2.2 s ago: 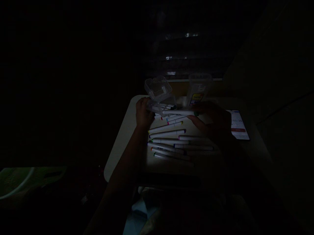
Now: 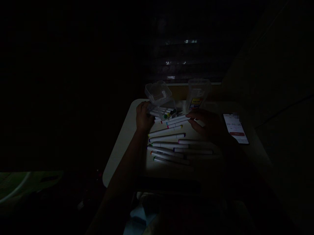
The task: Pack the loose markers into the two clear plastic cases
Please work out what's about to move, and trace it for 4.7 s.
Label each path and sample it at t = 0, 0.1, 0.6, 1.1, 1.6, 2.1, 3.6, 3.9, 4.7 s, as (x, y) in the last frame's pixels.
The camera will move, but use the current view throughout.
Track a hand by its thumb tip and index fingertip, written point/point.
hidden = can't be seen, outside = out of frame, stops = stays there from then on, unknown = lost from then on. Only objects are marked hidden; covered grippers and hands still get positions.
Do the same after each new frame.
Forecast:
white marker with yellow caps: (165, 131) (165, 131) (165, 131) (165, 131) (168, 133) (174, 129) (189, 127) (198, 123) (186, 112)
right hand: (190, 121)/(186, 119) (190, 123)/(186, 120) (182, 130)/(176, 128) (182, 130)/(176, 130) (184, 132)/(181, 132) (188, 127)/(184, 127) (195, 121)/(191, 119) (210, 116)/(206, 114) (199, 112)/(197, 112)

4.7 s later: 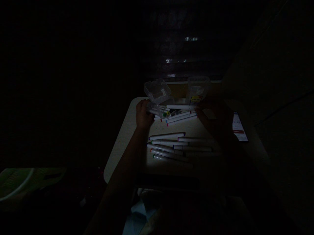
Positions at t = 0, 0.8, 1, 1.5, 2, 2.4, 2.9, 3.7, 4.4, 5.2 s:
white marker with yellow caps: (183, 107) (176, 108) (175, 108) (164, 106) stops
white marker with dark blue caps: (167, 136) (167, 136) (167, 136) (167, 136) (167, 136) (167, 136) (167, 136) (170, 133) (180, 127) (190, 121)
right hand: (198, 109)/(196, 109) (191, 113)/(187, 111) (191, 113)/(187, 111) (192, 113)/(186, 113) (188, 118)/(184, 118) (185, 127)/(181, 124) (183, 135)/(179, 134) (185, 131)/(181, 130) (192, 123)/(188, 121) (198, 115)/(194, 113)

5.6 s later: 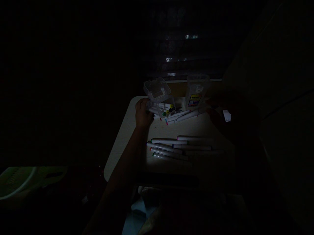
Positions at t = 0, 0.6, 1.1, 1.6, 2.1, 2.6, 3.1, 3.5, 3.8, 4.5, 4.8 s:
white marker with dark blue caps: (193, 114) (185, 109) (184, 109) (178, 109) (173, 110) (162, 107) (162, 108) (162, 108) (162, 107) hidden hidden
white marker with light purple caps: (195, 138) (195, 138) (195, 138) (195, 138) (195, 138) (195, 138) (195, 138) (195, 138) (195, 138) (189, 136) (189, 132)
right hand: (208, 109)/(204, 105) (203, 111)/(200, 108) (200, 109)/(198, 107) (191, 114)/(188, 111) (187, 116)/(182, 114) (187, 116)/(182, 115) (186, 118)/(181, 117) (185, 132)/(179, 127) (180, 137)/(177, 133) (183, 135)/(178, 133) (185, 131)/(179, 128)

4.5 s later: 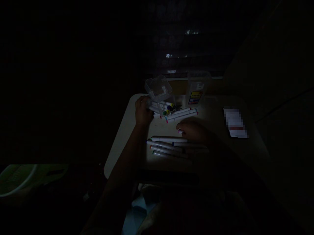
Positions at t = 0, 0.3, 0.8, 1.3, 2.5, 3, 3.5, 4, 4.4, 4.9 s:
white marker with light purple caps: (189, 134) (189, 130) (192, 122) (193, 120) (198, 105) (199, 105) (197, 106) (181, 111) (171, 113) (158, 107)
right hand: (183, 133)/(178, 131) (185, 129)/(179, 126) (193, 121)/(188, 119) (198, 116)/(195, 112) (216, 106)/(214, 98) (215, 105)/(214, 97) (213, 106)/(210, 102) (193, 113)/(191, 110) (182, 117)/(177, 116) (184, 117)/(178, 117)

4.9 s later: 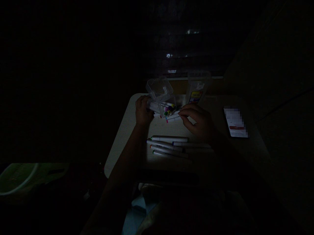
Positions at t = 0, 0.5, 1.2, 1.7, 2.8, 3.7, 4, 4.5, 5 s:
white marker with green caps: (169, 138) (169, 138) (169, 138) (169, 138) (188, 117) (184, 107) (183, 104) (181, 108) (179, 111)
right hand: (184, 117)/(178, 117) (183, 119)/(178, 118) (188, 140)/(182, 137) (186, 138)/(184, 138) (198, 112)/(194, 109) (199, 106)/(197, 103) (200, 103)/(199, 101) (194, 109)/(193, 107) (188, 116)/(187, 114)

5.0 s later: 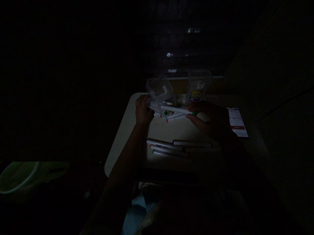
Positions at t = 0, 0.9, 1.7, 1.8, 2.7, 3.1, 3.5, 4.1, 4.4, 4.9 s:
white marker with green caps: (179, 110) (172, 111) (159, 107) (159, 107) (158, 106) (159, 107) hidden hidden hidden hidden
right hand: (188, 116)/(187, 113) (183, 118)/(179, 115) (185, 116)/(180, 116) (185, 116)/(180, 116) (174, 130)/(162, 116) (181, 119)/(174, 111) (195, 113)/(191, 110) (197, 118)/(193, 115) (199, 121)/(197, 119) (202, 113)/(199, 111)

